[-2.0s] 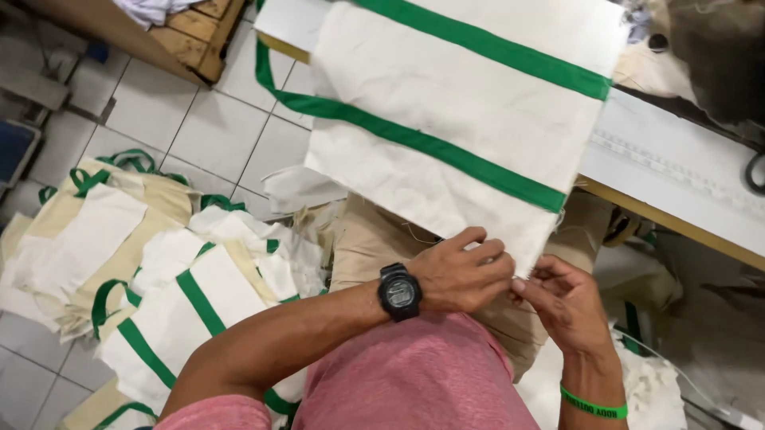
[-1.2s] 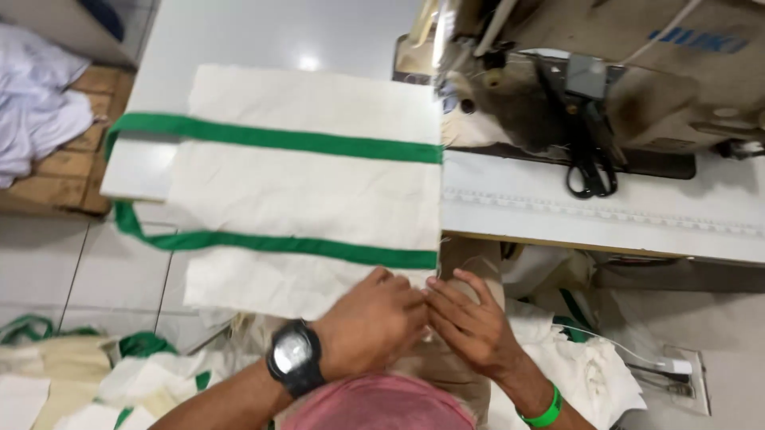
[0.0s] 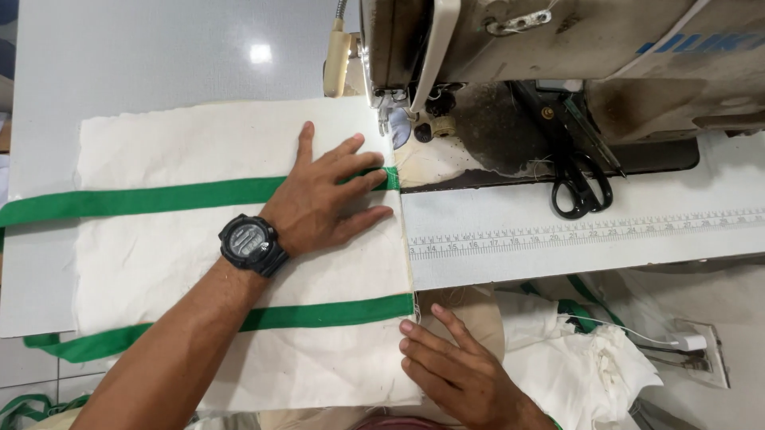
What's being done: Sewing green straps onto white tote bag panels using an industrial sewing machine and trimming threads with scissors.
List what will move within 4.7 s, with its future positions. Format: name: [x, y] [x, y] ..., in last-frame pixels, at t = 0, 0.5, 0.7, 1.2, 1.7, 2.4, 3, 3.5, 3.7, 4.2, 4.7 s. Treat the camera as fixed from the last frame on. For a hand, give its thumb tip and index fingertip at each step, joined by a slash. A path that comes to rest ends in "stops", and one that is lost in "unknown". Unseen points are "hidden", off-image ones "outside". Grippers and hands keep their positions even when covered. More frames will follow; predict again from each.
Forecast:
white tote bag with green straps: [241, 257] [240, 224] [239, 213] [241, 187] [241, 190] [243, 193] [237, 175] [236, 136] [236, 116] [236, 76] [228, 37]
left hand: [389, 214]/[385, 178] [382, 182]/[383, 145] [380, 172]/[381, 134] [376, 144]/[368, 107] [391, 238]/[392, 215] [398, 249]/[401, 229] [393, 247]/[400, 219] [388, 207]/[393, 180] [387, 191]/[391, 164] [382, 159]/[381, 126] [374, 117]/[369, 95]
right hand: [414, 374]/[405, 368] [416, 329]/[402, 328] [416, 315]/[402, 316] [416, 280]/[399, 284] [414, 303]/[403, 296] [423, 315]/[408, 308] [407, 315]/[401, 296] [393, 280]/[398, 256] [391, 261]/[396, 237] [385, 218]/[395, 199] [381, 190]/[393, 157]

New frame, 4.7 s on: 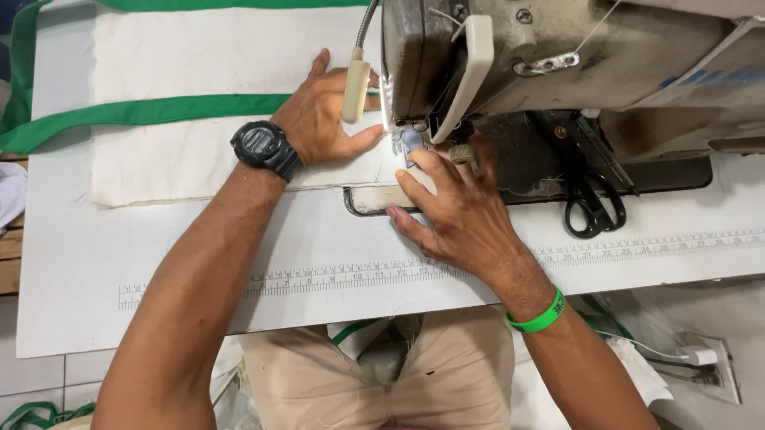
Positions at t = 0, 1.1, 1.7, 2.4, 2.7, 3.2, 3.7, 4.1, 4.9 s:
white tote bag with green straps: [239, 57] [232, 35] [273, 309] [248, 283] [251, 279] [254, 259] [255, 241] [253, 218] [269, 260]
left hand: [382, 133]/[377, 110] [380, 112]/[377, 66] [353, 189]/[315, 157] [396, 228]/[398, 194] [399, 224]/[398, 192] [396, 194]/[391, 160] [383, 151]/[377, 133] [382, 147]/[374, 98] [383, 373]/[386, 371]
right hand: [390, 207]/[402, 174] [666, 274]/[649, 200] [401, 320]/[407, 288] [394, 330]/[396, 302] [394, 319]/[396, 292] [389, 286]/[395, 258] [397, 259]/[402, 228] [493, 324]/[499, 313] [415, 376]/[408, 358]

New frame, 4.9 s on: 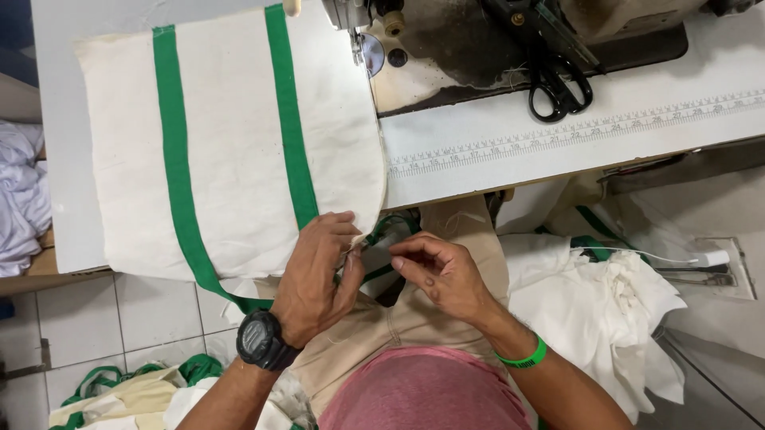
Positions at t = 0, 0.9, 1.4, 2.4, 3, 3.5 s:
white tote bag with green straps: [237, 146] [231, 145] [229, 134] [224, 98] [221, 80] [219, 85]
left hand: [357, 250]/[359, 247] [364, 156]/[364, 138] [368, 155]/[369, 125] [361, 117]/[364, 85] [354, 92]/[354, 64] [357, 104]/[350, 60]
right hand: [395, 263]/[389, 250] [382, 202]/[374, 195] [372, 189]/[366, 165] [362, 149]/[363, 131] [358, 124]/[360, 103] [585, 32]/outside

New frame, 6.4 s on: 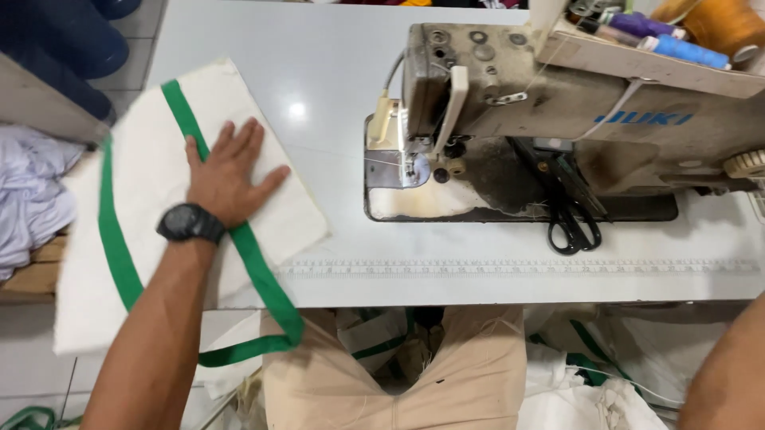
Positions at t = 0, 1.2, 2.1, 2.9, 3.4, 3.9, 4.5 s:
white tote bag with green straps: [179, 203] [204, 296] [218, 316] [219, 183] [191, 236] [225, 240] [241, 234]
large black scissors: [558, 197] [423, 332] [471, 293] [553, 270] [551, 227] [554, 217] [559, 220]
left hand: [288, 175]/[266, 131] [336, 267]/[292, 213] [302, 253]/[258, 203] [222, 100]/[164, 98] [229, 192]/[160, 178] [347, 243]/[330, 195] [327, 199]/[366, 192]

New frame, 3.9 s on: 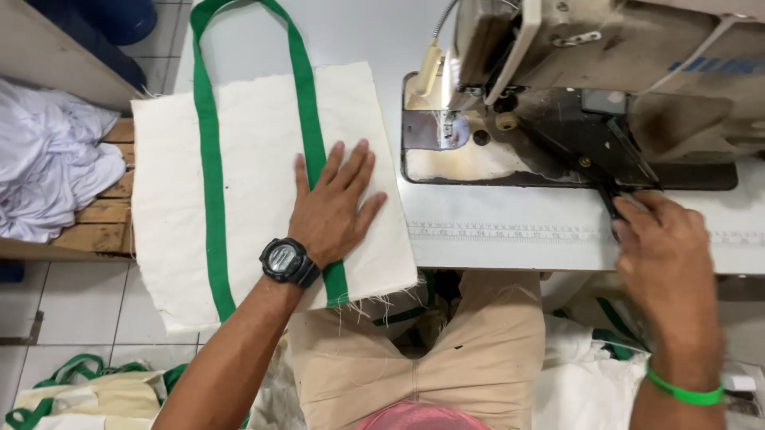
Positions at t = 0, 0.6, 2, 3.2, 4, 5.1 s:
white tote bag with green straps: [265, 193] [281, 186] [320, 204] [335, 141] stops
left hand: [384, 200]/[367, 152] [363, 157]/[403, 150] [427, 204]/[432, 180] [444, 144]/[441, 113] [449, 150]/[444, 116] [454, 167]/[443, 139]
right hand: [611, 228]/[613, 205] [402, 281]/[411, 260] [431, 245]/[430, 223] [441, 203]/[443, 183] [437, 206]/[442, 183] [669, 178]/[740, 148]

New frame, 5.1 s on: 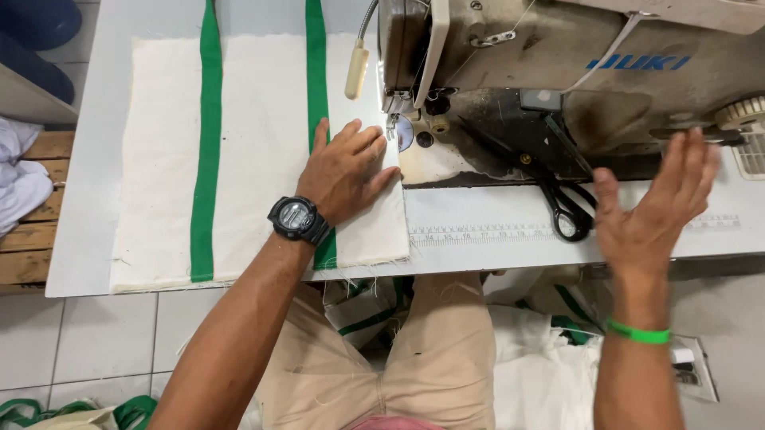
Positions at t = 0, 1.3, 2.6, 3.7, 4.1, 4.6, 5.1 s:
large black scissors: [545, 179] [545, 179] [545, 181] [494, 252] [472, 244] [456, 244] [455, 245]
left hand: [396, 174]/[384, 146] [399, 241]/[404, 197] [412, 353]/[427, 339] [383, 303]/[394, 276] [379, 304]/[392, 276] [382, 306]/[392, 278] [357, 306]/[342, 284]
right hand: [598, 176]/[657, 144] [429, 268]/[435, 237] [577, 233]/[568, 192] [532, 288]/[509, 256] [511, 274]/[495, 252] [493, 273]/[474, 250] [486, 276]/[472, 253]

